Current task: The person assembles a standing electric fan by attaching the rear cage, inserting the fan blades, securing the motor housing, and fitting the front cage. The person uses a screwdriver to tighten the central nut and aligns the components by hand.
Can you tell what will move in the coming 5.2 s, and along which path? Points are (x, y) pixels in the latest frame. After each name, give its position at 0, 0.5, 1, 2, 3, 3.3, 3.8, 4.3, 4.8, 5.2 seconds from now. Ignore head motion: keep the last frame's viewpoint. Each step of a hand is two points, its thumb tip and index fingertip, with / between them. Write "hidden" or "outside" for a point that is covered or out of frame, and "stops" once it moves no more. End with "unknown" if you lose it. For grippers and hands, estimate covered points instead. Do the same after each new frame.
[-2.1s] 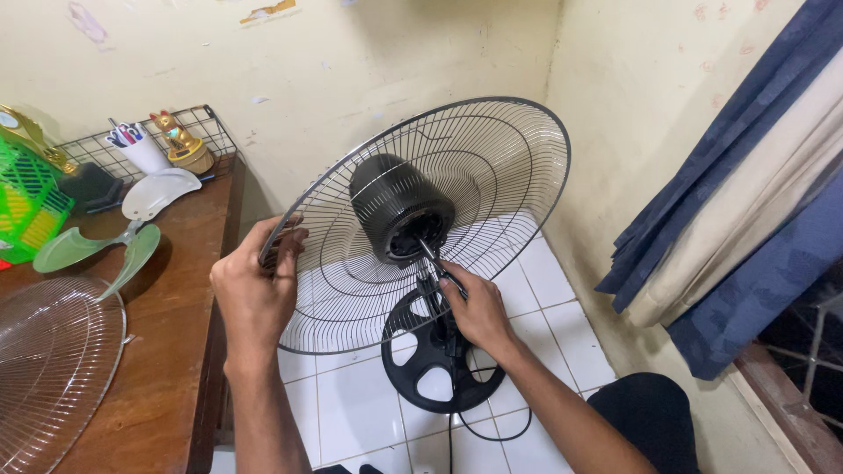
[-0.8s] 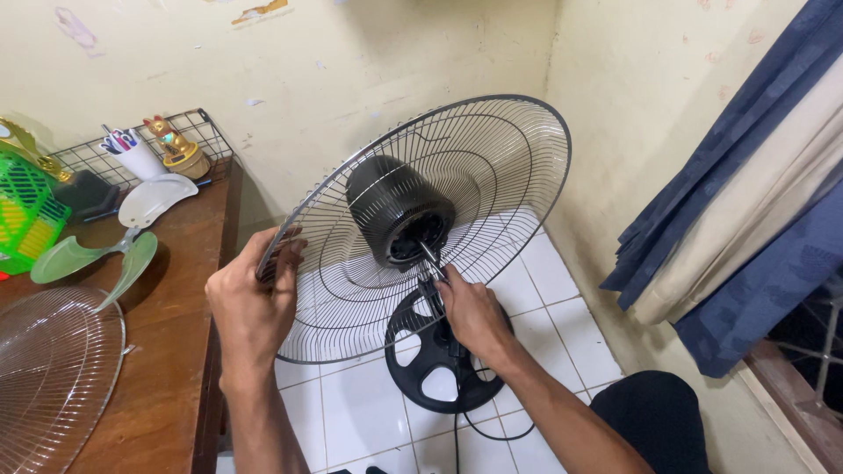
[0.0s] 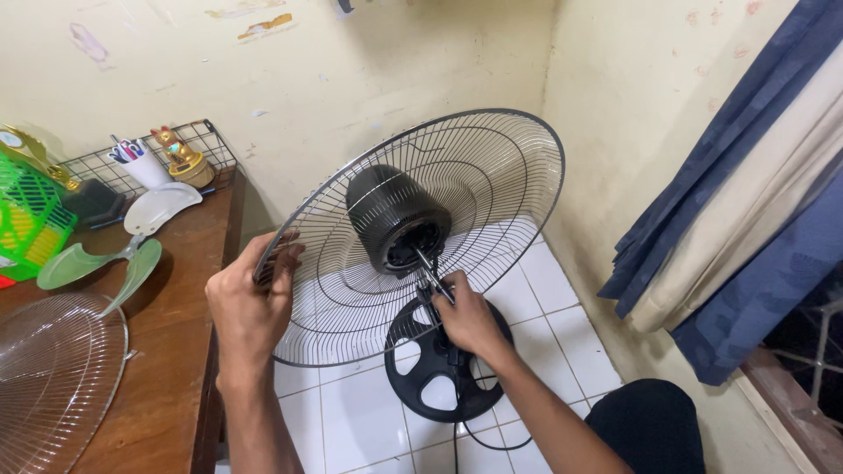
black-handled screwdriver: (443, 288) (435, 279) (438, 285) (457, 280) (445, 271) (448, 267) (453, 282) (452, 272) (437, 284) (423, 280)
right hand: (436, 292)/(446, 279) (436, 284)/(440, 280) (436, 286)/(431, 294) (454, 282)/(449, 257) (447, 282)/(447, 257) (446, 272)/(453, 270) (456, 267)/(442, 279) (449, 275)/(443, 274) (432, 289)/(427, 265) (415, 279)/(410, 255)

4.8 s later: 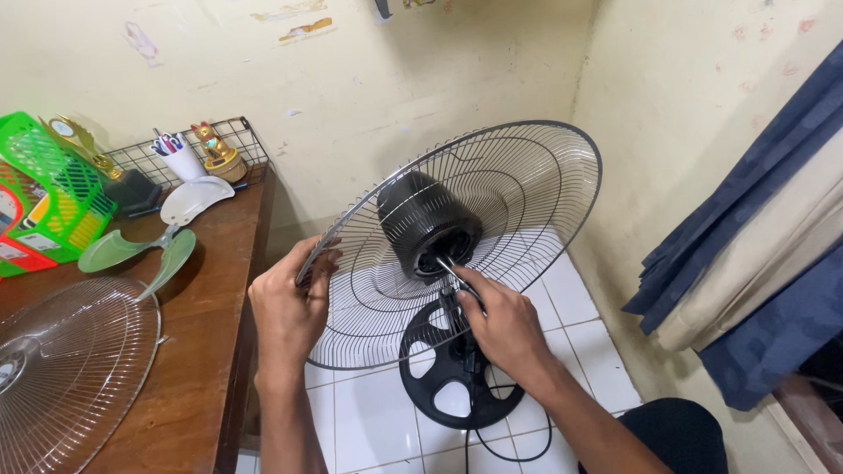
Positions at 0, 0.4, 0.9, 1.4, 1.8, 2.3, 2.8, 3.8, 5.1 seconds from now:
black-handled screwdriver: (469, 290) (456, 285) (453, 275) (454, 274) (453, 288) (480, 346) (483, 362) (372, 380) (225, 294)
left hand: (328, 259)/(328, 235) (332, 255)/(327, 238) (331, 257)/(326, 237) (332, 254)/(329, 236) (320, 252)/(296, 229) (483, 387)/(462, 355) (462, 379)/(451, 360) (396, 399)/(335, 355) (215, 306)/(204, 293)
right hand: (464, 294)/(459, 270) (448, 283)/(443, 259) (457, 294)/(439, 256) (435, 284)/(435, 260) (444, 295)/(452, 276) (474, 352)/(468, 327) (518, 355)/(507, 352) (402, 406)/(397, 406) (245, 285)/(249, 283)

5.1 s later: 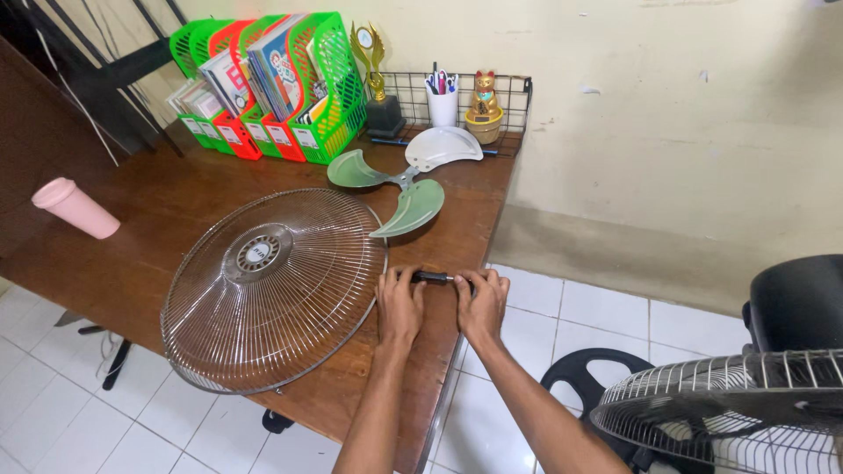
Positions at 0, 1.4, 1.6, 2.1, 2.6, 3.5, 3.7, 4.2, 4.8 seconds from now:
three-blade metal fan propeller: (404, 176) (404, 176) (408, 174) (412, 176) (352, 172) (719, 428) outside outside outside
left hand: (421, 284)/(417, 266) (393, 225)/(404, 236) (394, 219)/(405, 228) (395, 228)/(397, 219) (383, 319)/(381, 292) outside outside outside outside
right hand: (459, 278)/(461, 276) (448, 286)/(460, 262) (450, 287)/(460, 262) (447, 284)/(468, 257) (437, 281)/(443, 247) outside outside outside outside

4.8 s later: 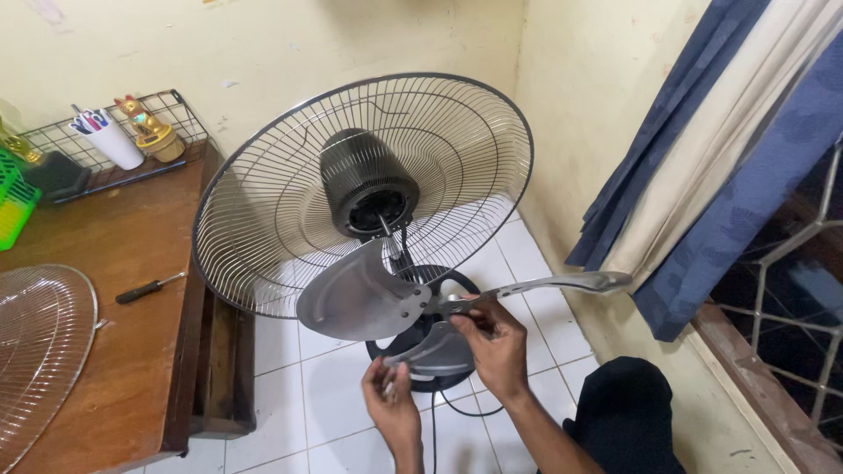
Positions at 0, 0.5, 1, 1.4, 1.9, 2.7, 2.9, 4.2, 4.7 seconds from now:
three-blade metal fan propeller: (436, 305) (447, 341) (436, 347) (431, 340) (422, 337) (434, 339) (448, 347) (422, 330) (394, 258)
left hand: (399, 370)/(383, 363) (429, 343)/(441, 332) (426, 353)/(426, 337) (420, 343)/(422, 329) (412, 340)/(411, 324) (429, 355)/(426, 334) (441, 370)/(437, 344) (381, 361)/(389, 350) (390, 285)/(386, 266)
right hand: (455, 320)/(461, 300) (459, 373)/(462, 334) (493, 335)/(490, 319) (462, 367)/(449, 349) (441, 353)/(437, 339) (450, 331)/(441, 325) (454, 333)/(448, 330) (427, 337)/(430, 318) (407, 258)/(409, 248)

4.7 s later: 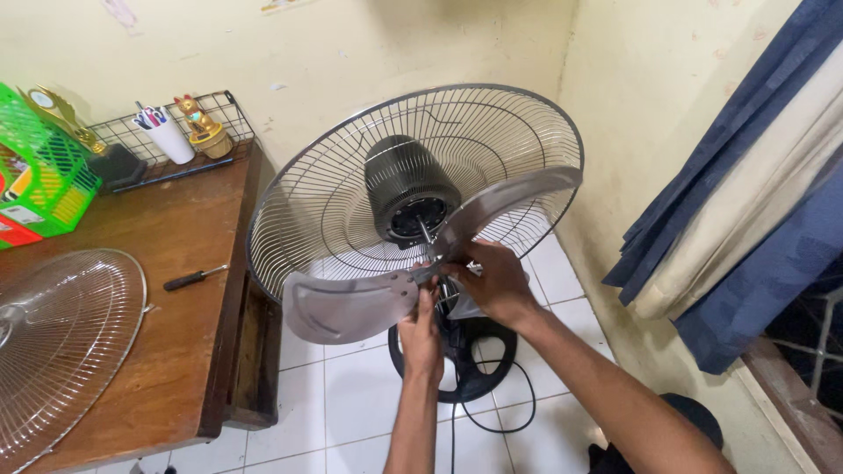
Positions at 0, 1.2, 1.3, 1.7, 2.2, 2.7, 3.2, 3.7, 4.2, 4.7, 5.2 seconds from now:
three-blade metal fan propeller: (432, 269) (426, 243) (427, 243) (425, 243) (420, 248) (414, 248) (426, 247) (415, 253) (419, 250) stops
left hand: (425, 295)/(422, 275) (420, 254)/(438, 233) (420, 254)/(435, 239) (428, 250)/(423, 237) (418, 255)/(425, 245) (413, 256)/(413, 243) (424, 256)/(418, 240) (410, 262)/(417, 257) (419, 260)/(412, 247) (420, 254)/(415, 239) (422, 252)/(433, 241)
right hand: (446, 270)/(448, 259) (430, 241)/(435, 232) (430, 242)/(439, 236) (432, 247)/(433, 238) (431, 247)/(436, 239) (421, 253)/(426, 246) (429, 254)/(431, 244) (423, 254)/(440, 249) (424, 257)/(422, 245) (426, 252)/(428, 244) (438, 246)/(449, 238)

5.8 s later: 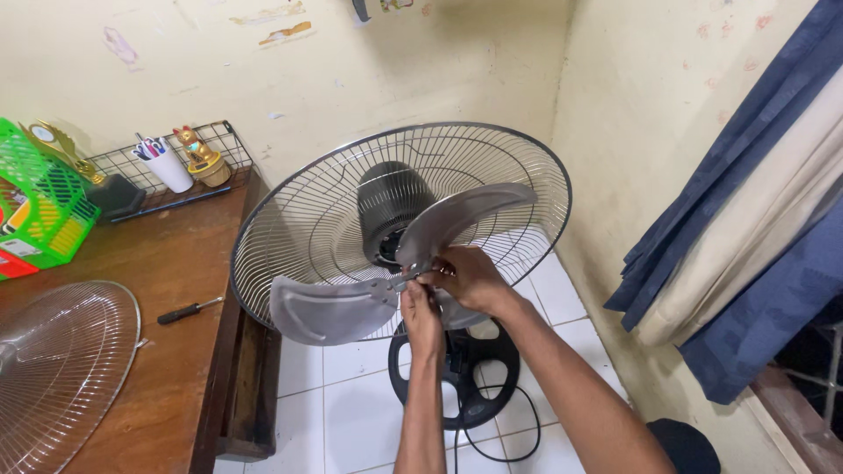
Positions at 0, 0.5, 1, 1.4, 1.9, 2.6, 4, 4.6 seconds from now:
left hand: (410, 277)/(428, 274) (414, 278)/(424, 270) (419, 278)/(423, 285) (419, 276)/(420, 272) (420, 281)/(415, 274) (418, 275)/(414, 265) (439, 308)/(424, 294) (420, 282)/(415, 279)
right hand: (425, 279)/(439, 274) (421, 281)/(425, 282) (427, 280)/(421, 270) (451, 305)/(457, 298) (439, 276)/(441, 268) (432, 272)/(437, 265) (400, 305)/(390, 278) (444, 273)/(440, 268)

